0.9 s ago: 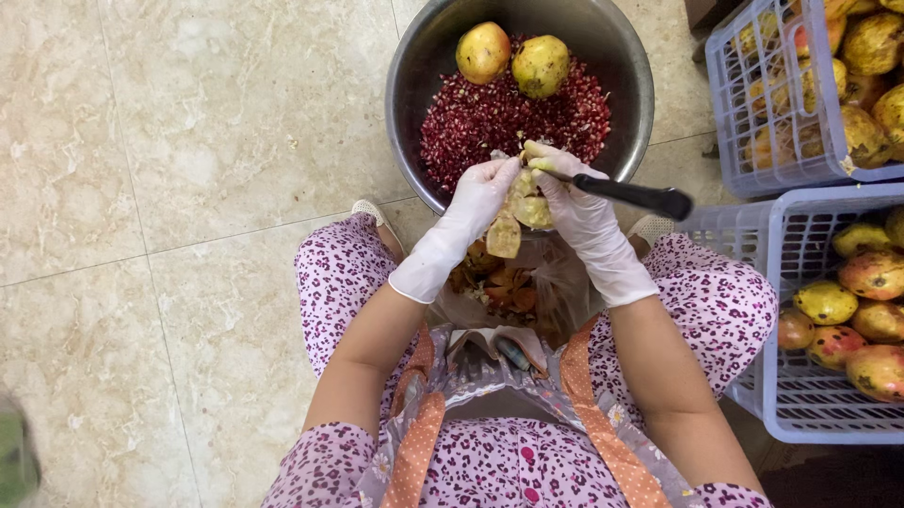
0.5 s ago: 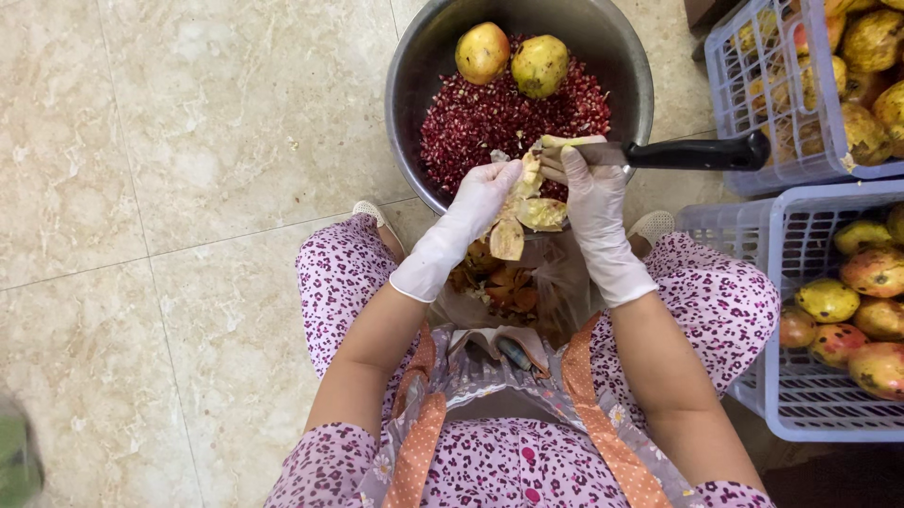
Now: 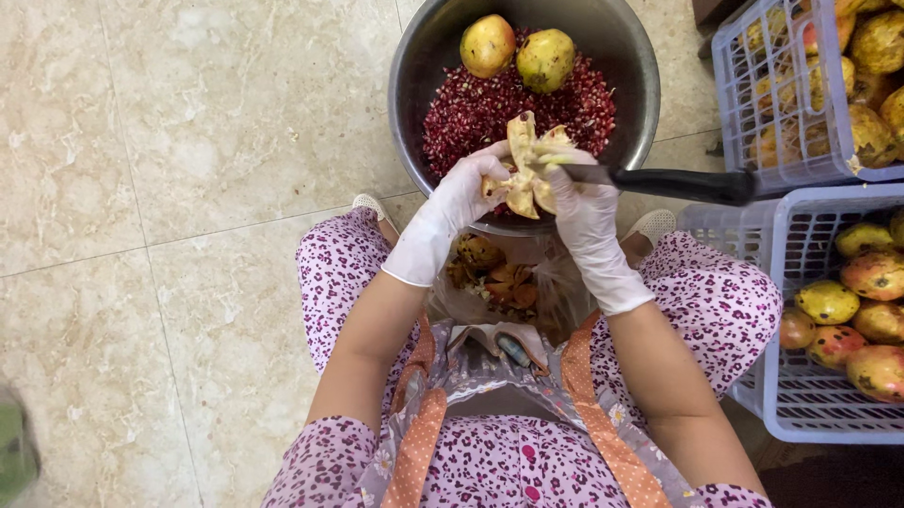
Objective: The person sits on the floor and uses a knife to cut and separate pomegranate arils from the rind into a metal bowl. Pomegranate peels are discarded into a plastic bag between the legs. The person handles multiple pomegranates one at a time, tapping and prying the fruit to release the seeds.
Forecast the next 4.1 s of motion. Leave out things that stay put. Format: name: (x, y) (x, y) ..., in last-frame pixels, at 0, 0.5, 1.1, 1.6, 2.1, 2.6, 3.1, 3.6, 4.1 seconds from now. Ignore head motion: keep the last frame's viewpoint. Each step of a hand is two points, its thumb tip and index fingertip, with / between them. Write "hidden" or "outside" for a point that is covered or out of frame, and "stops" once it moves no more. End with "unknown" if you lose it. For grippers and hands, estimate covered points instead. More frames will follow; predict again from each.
black-handled knife: (643, 181) (618, 170) (596, 186) (597, 155) (632, 180) (634, 165) (715, 171) (774, 129) (738, 136)
star-shaped pomegranate rind: (527, 169) (525, 170) (510, 127) (515, 142) (531, 160) (517, 137) (508, 156) (473, 263) (473, 263)
left hand: (499, 178)/(525, 141) (494, 180)/(530, 142) (486, 173)/(489, 102) (489, 182)/(496, 104) (520, 152)/(531, 122) (503, 136)/(506, 101) (470, 141)/(498, 127) (488, 270)/(475, 256) (495, 152)/(496, 136)
right hand: (548, 169)/(548, 157) (531, 179)/(528, 164) (514, 187)/(512, 176) (534, 174)/(531, 177) (547, 157)/(547, 146) (549, 157)/(545, 154) (613, 139)/(607, 128) (673, 107)/(655, 105) (639, 103)/(629, 88)

